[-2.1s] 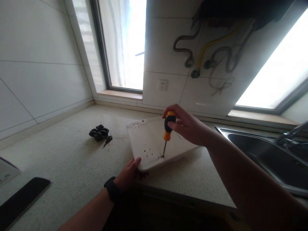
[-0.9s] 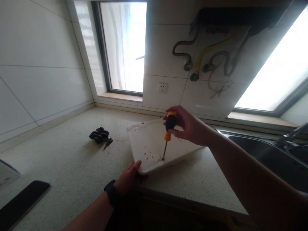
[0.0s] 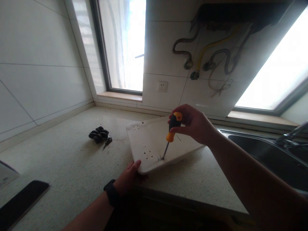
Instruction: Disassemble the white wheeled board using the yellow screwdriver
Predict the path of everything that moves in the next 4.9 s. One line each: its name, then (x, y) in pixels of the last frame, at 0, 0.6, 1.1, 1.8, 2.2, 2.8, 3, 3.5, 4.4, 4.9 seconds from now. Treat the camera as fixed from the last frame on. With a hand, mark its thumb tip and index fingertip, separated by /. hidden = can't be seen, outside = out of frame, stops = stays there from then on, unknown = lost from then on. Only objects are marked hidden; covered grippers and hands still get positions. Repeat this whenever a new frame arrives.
right hand: (171, 132)/(174, 114) (163, 128)/(175, 115) (166, 129)/(172, 114) (165, 131)/(172, 113) (166, 134)/(169, 114) (173, 131)/(170, 110) (174, 130)/(172, 109) (174, 131)/(171, 110) (170, 130)/(172, 111) (170, 132)/(172, 110)

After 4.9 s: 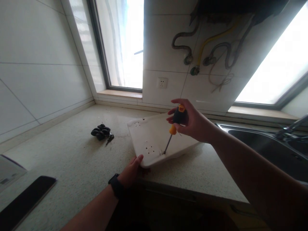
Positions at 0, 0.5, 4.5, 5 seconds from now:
yellow and black screwdriver: (174, 128) (173, 127) hidden (210, 164)
white plastic board: (163, 136) (163, 136) (175, 134) (175, 134)
small metal screw: (165, 153) (164, 153) (106, 134) (104, 141)
left hand: (143, 154)/(146, 159) (143, 154)/(147, 159) (112, 137)/(111, 134) (106, 145)/(107, 142)

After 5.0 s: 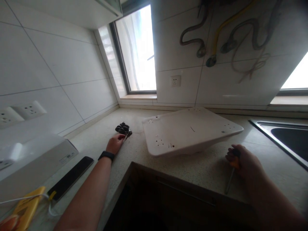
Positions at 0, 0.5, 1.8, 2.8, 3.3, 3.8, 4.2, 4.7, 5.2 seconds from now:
yellow and black screwdriver: (234, 165) (235, 165) (229, 156) (236, 200) (286, 222) (258, 139) (243, 136) (228, 137) (233, 134)
white plastic board: (188, 130) (188, 130) (184, 133) (184, 136) (181, 137) (181, 136) (181, 136) (181, 137) (190, 140)
small metal screw: (223, 132) (223, 132) (223, 132) (223, 132) (223, 132) (223, 132) (223, 132) (212, 156) (209, 155)
left hand: (125, 138)/(126, 137) (123, 140)/(125, 138) (154, 158)/(154, 153) (145, 144)/(147, 149) (146, 143)/(147, 150) (146, 144)/(147, 151) (146, 144)/(147, 150) (148, 148)/(146, 154) (216, 151)/(210, 141)
right hand: (231, 146)/(236, 148) (230, 145)/(235, 148) (242, 139)/(235, 142) (241, 173)/(240, 173) (298, 195)/(301, 183) (273, 119)/(307, 113) (249, 117)/(273, 108) (234, 129)/(227, 107) (226, 125)/(231, 105)

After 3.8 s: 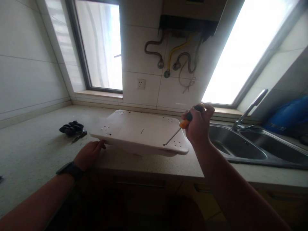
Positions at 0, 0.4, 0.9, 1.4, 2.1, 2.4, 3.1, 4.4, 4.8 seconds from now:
yellow and black screwdriver: (184, 124) (178, 123) (168, 122) (172, 120) (169, 119) (171, 119) (174, 120) (169, 119) (172, 119)
left hand: (104, 142)/(105, 149) (104, 141)/(105, 149) (106, 146)/(104, 153) (162, 135)/(160, 130) (170, 136)/(167, 136) (171, 139)/(171, 134) (175, 140)/(168, 135) (172, 139)/(172, 135) (173, 140)/(168, 140)
right hand: (190, 110)/(202, 106) (180, 109)/(191, 103) (170, 116)/(168, 100) (167, 113)/(172, 101) (166, 112)/(169, 105) (173, 112)/(171, 103) (168, 110)/(173, 102) (169, 112)/(168, 97) (167, 109)/(167, 97)

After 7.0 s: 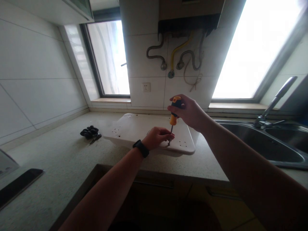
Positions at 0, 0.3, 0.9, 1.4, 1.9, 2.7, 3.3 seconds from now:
yellow and black screwdriver: (173, 119) (173, 119) (171, 120) (171, 120) (171, 119) (171, 119) (184, 113)
left hand: (175, 137)/(173, 138) (175, 136)/(173, 139) (173, 140)/(174, 138) (174, 140)/(170, 140) (176, 140)/(168, 138) (176, 138)/(170, 139) (171, 147)/(173, 143)
right hand: (167, 107)/(170, 102) (166, 108)/(171, 103) (168, 110)/(171, 101) (165, 110)/(167, 101) (165, 111)/(166, 99) (168, 110)/(169, 96) (188, 101)/(189, 90)

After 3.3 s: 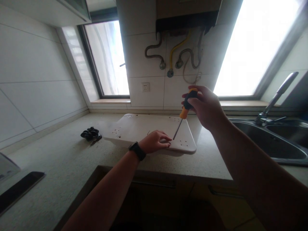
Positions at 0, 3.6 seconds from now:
small metal screw: (169, 144) (96, 144)
left hand: (171, 147)/(173, 142) (96, 146)/(96, 144)

